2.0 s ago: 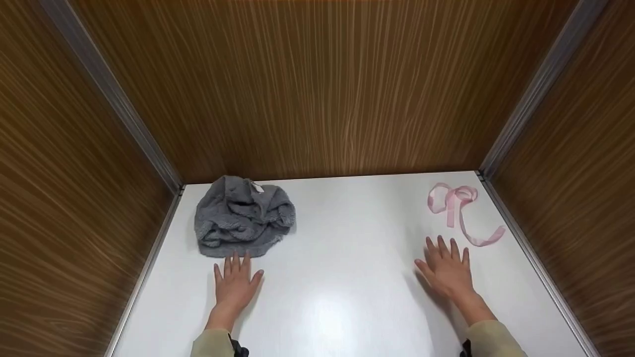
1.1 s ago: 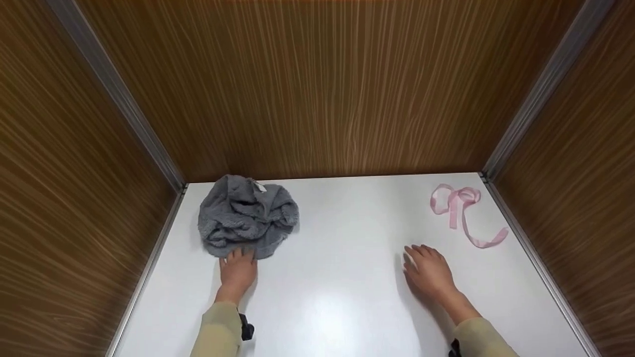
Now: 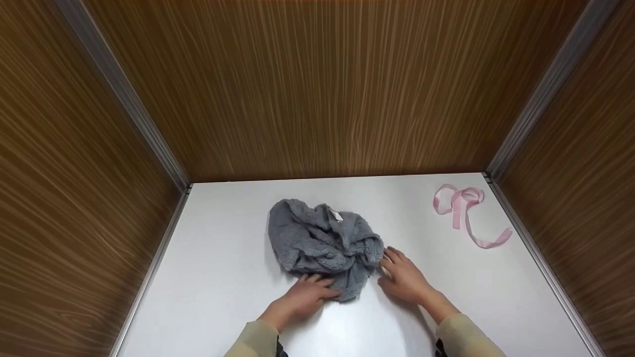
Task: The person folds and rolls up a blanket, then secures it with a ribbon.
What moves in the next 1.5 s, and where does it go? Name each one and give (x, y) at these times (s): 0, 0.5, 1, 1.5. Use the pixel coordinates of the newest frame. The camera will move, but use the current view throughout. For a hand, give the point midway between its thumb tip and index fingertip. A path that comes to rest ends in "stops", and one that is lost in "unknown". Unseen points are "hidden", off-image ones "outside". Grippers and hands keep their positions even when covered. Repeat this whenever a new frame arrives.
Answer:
left hand: (337, 290) (315, 270) (319, 275) (288, 261)
right hand: (383, 267) (377, 261) (372, 248) (419, 212)

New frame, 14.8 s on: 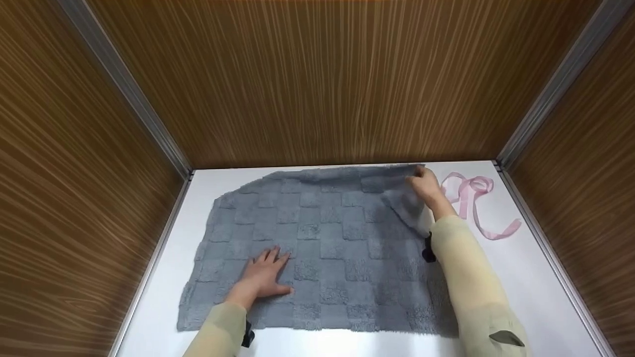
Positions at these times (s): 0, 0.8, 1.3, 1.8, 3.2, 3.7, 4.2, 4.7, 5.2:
right hand: (417, 169) (400, 201) (392, 224) (389, 231) stops

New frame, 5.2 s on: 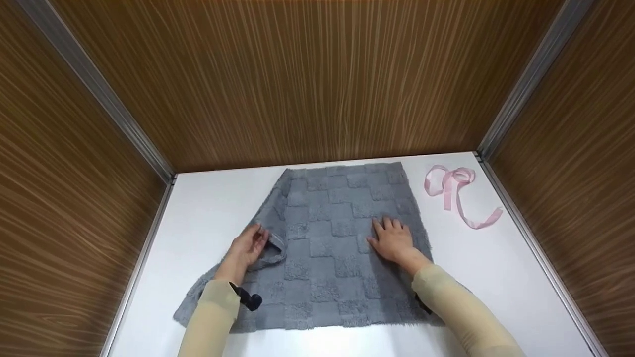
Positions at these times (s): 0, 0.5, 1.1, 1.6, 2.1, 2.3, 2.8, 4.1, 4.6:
left hand: (267, 223) (270, 229) (300, 243) (299, 238) (234, 189) (240, 205) (242, 240) (188, 255) (224, 261)

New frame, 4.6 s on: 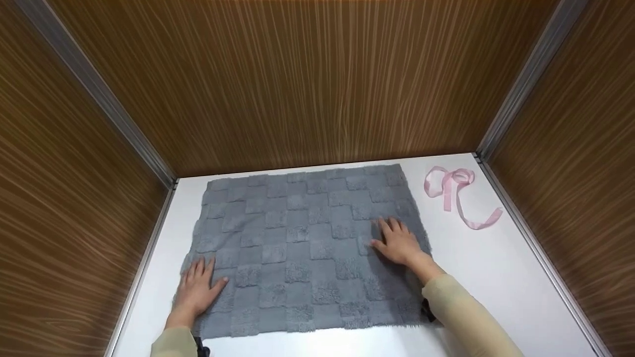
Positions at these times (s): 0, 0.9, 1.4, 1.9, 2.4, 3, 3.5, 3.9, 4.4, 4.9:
left hand: (225, 265) (224, 274) (218, 295) (214, 329) (199, 333) (194, 327) (188, 325) (182, 302) (169, 284) (155, 272)
right hand: (382, 227) (399, 258) (411, 278) (422, 313) (440, 328) (444, 313) (445, 306) (446, 278) (446, 249) (452, 233)

